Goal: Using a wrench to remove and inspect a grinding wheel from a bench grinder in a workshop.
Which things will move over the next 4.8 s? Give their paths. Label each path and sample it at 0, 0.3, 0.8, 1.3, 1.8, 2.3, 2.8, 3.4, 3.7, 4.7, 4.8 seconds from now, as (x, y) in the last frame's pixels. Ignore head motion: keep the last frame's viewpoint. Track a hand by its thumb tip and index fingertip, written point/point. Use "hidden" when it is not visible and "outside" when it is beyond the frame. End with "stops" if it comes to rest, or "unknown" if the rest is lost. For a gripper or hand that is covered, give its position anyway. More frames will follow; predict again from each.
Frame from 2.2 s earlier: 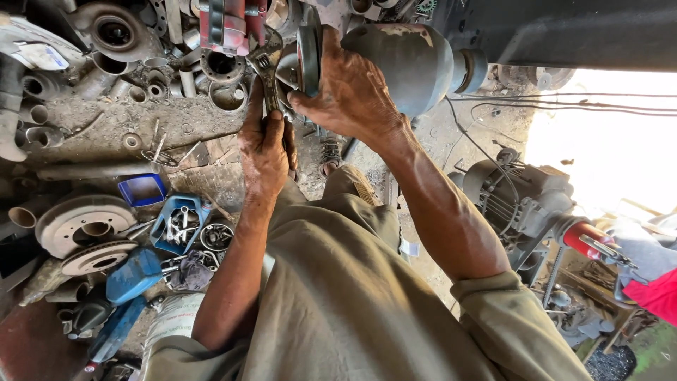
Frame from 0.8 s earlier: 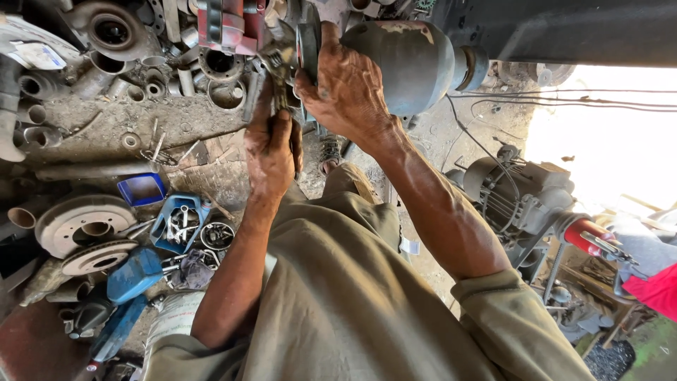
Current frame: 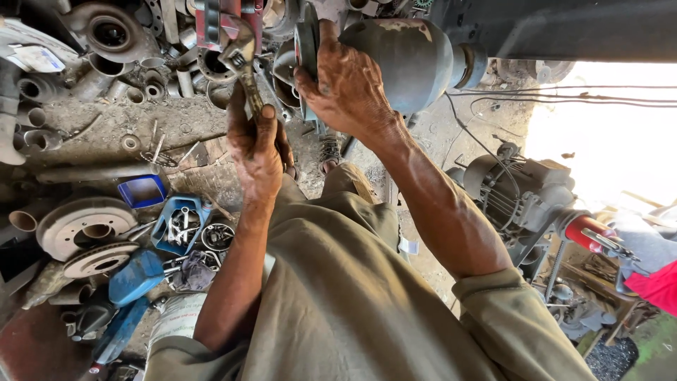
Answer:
adjustable steel wrench: (248, 78) (276, 111) (293, 113) (296, 96) (302, 83) (299, 85) (292, 89) (298, 89) (292, 92) (256, 134) (257, 136)
grey grinding wheel with red label: (304, 66) (310, 70) (314, 69) (312, 70) (309, 71) (316, 69) (318, 67) (317, 65) (319, 68) (306, 71) (306, 71)
left hand: (269, 110)/(258, 90) (282, 140)/(288, 158) (291, 139)/(298, 127) (300, 104)/(284, 81) (295, 99)/(288, 80) (296, 104)/(283, 80) (295, 99)/(282, 73) (303, 92)/(286, 77) (292, 95)/(278, 80) (256, 142)/(261, 142) (255, 142)/(264, 146)
right hand: (297, 65)/(320, 25) (302, 57)/(320, 21) (293, 69)/outside (303, 131)/(268, 46) (300, 136)/(246, 26) (312, 130)/(282, 31) (310, 127)/(286, 32) (311, 128)/(291, 31) (315, 125)/(302, 46) (319, 226)/(324, 180) (320, 226)/(325, 183)

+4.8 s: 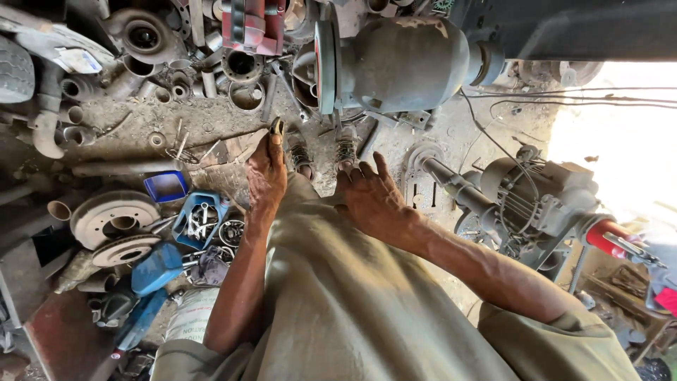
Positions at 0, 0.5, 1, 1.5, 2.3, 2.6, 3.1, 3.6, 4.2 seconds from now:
adjustable steel wrench: (276, 130) (275, 126) (297, 95) (319, 88) (310, 80) (310, 80) (306, 82) (304, 87) (301, 90)
grey grinding wheel with red label: (325, 68) (325, 68) (326, 70) (340, 63) (353, 68) (350, 67) (352, 69) (348, 68) (347, 63)
left hand: (274, 135)/(282, 141) (280, 132)/(284, 138) (298, 100)/(293, 92) (316, 101)/(302, 79) (312, 95)/(298, 69) (312, 95)/(298, 70) (308, 102)/(298, 71) (305, 104)/(297, 72) (308, 101)/(292, 72)
right hand: (335, 216)/(341, 174) (327, 186)/(335, 166) (311, 115)/(298, 13) (329, 127)/(297, 19) (332, 126)/(306, 55) (326, 126)/(301, 61) (334, 114)/(301, 62) (332, 121)/(296, 45) (314, 44)/(336, 32)

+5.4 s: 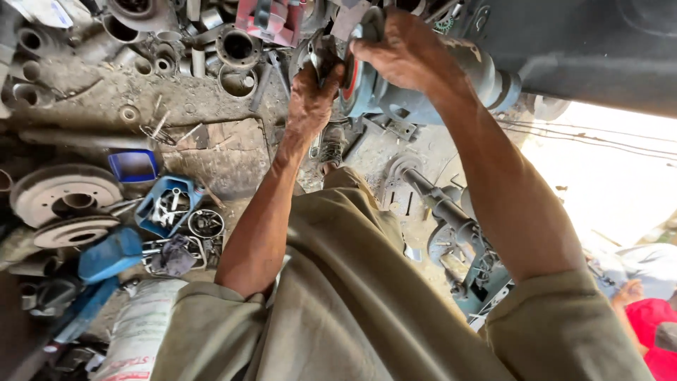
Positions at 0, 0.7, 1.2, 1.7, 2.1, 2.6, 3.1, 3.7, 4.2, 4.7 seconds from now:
adjustable steel wrench: (319, 61) (321, 57) (336, 92) (336, 89) (340, 77) hidden hidden outside outside outside
left hand: (343, 71)/(338, 72) (339, 64)/(328, 40) (335, 110)/(322, 83) (336, 108)/(328, 76) (335, 76)/(334, 51) (337, 34)/(351, 21) (330, 32)/(355, 20) (341, 30)/(353, 5) (353, 32)/(356, 15) (310, 17)/(322, 1)
right hand: (370, 53)/(376, 53) (375, 50)/(367, 35) (369, 50)/(374, 45) (415, 44)/(401, 45) (369, 49)/(372, 46) (382, 56)/(374, 47) (395, 43)/(407, 30) (543, 91)/(526, 88) (563, 103)/(539, 91) (413, 154)/(432, 123)

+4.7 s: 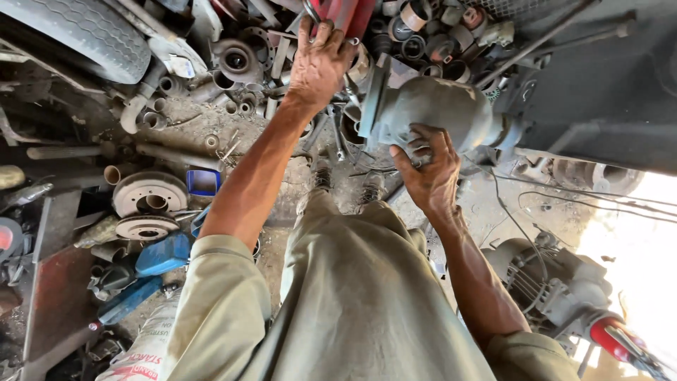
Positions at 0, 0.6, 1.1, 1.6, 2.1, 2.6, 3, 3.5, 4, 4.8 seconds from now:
adjustable steel wrench: (313, 15) (272, 68) hidden hidden hidden hidden hidden hidden hidden hidden
grey grinding wheel with red label: (371, 102) (371, 102) (371, 102) (371, 102) (371, 102) (371, 102) (371, 102) (371, 102) (367, 98) (355, 97)
small metal nut: hidden (357, 100) (357, 100) (357, 100) (347, 101) (347, 96) (339, 106) (335, 93) hidden hidden
left hand: (339, 54)/(348, 43) (275, 72)/(262, 67) unknown
right hand: (394, 148)/(416, 129) (360, 122)/(386, 94) (358, 124)/(384, 97) (350, 118)/(376, 80) (347, 117)/(376, 70) (334, 140)/(342, 139) (335, 120)/(325, 114) (335, 122)/(329, 124) (338, 132)/(336, 141) (350, 149)/(342, 150)

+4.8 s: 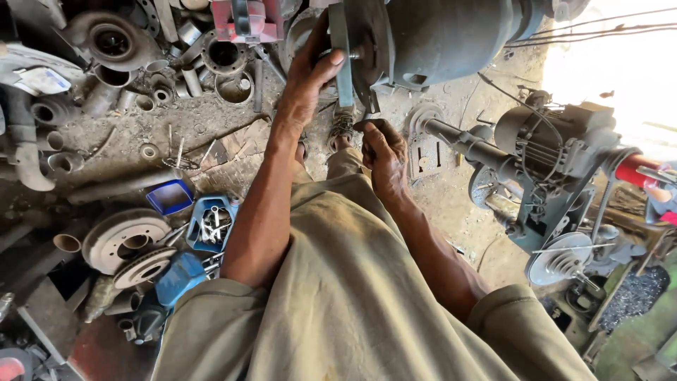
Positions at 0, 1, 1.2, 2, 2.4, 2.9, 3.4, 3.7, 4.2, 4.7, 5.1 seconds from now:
grey grinding wheel with red label: (341, 55) (352, 163) (383, 177) (397, 175) (390, 180) (398, 176) (396, 178) (397, 178) (399, 176) (396, 175) (394, 172)
small metal nut: hidden hidden hidden hidden hidden hidden hidden (349, 57) (345, 57) (331, 66) (334, 61)
left hand: (340, 56)/(335, 10) (322, 129)/(333, 150) (341, 63)/(339, 63) (354, 58)/(354, 49) (367, 65)/(363, 42) (363, 57)/(356, 41) (355, 60)/(358, 48) (339, 57)/(353, 44) (338, 62)/(347, 47) (323, 72)/(332, 59) (330, 69)/(334, 58)
right hand: (368, 126)/(358, 131) (372, 143)/(360, 150) (409, 166)/(381, 154) (427, 165)/(400, 150) (416, 167)/(389, 152) (426, 170)/(400, 148) (427, 170)/(402, 152) (428, 170)/(402, 153) (430, 169)/(403, 152) (428, 166)/(400, 151) (425, 163)/(396, 147)

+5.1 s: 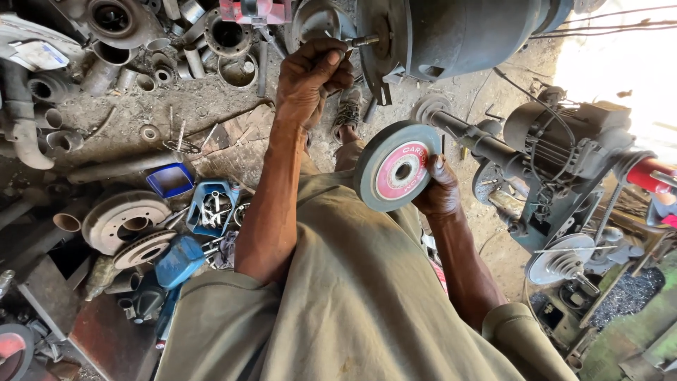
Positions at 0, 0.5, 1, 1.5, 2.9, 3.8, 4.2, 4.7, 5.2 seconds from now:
grey grinding wheel with red label: (401, 167) (400, 168) (398, 157) (383, 152) (338, 125) (318, 74) (298, 84) (319, 55) (353, 40)
round metal flange washer: hidden hidden hidden hidden hidden hidden (334, 135) (345, 121) (364, 112)
left hand: (339, 57)/(343, 44) (345, 45)/(344, 31) (357, 45)/(358, 37) (363, 43)/(360, 31) (308, 115)/(322, 93) (304, 69)/(292, 43) (239, 94)/(251, 66) (277, 56)/(312, 35) (337, 26)/(340, 11)
right hand: (434, 160)/(405, 141) (433, 160)/(407, 144) (433, 156)/(407, 137) (419, 145)/(397, 142) (356, 108)/(336, 123) (320, 130)/(341, 102) (324, 104)/(328, 125) (345, 84)/(316, 90) (376, 78)/(347, 84)

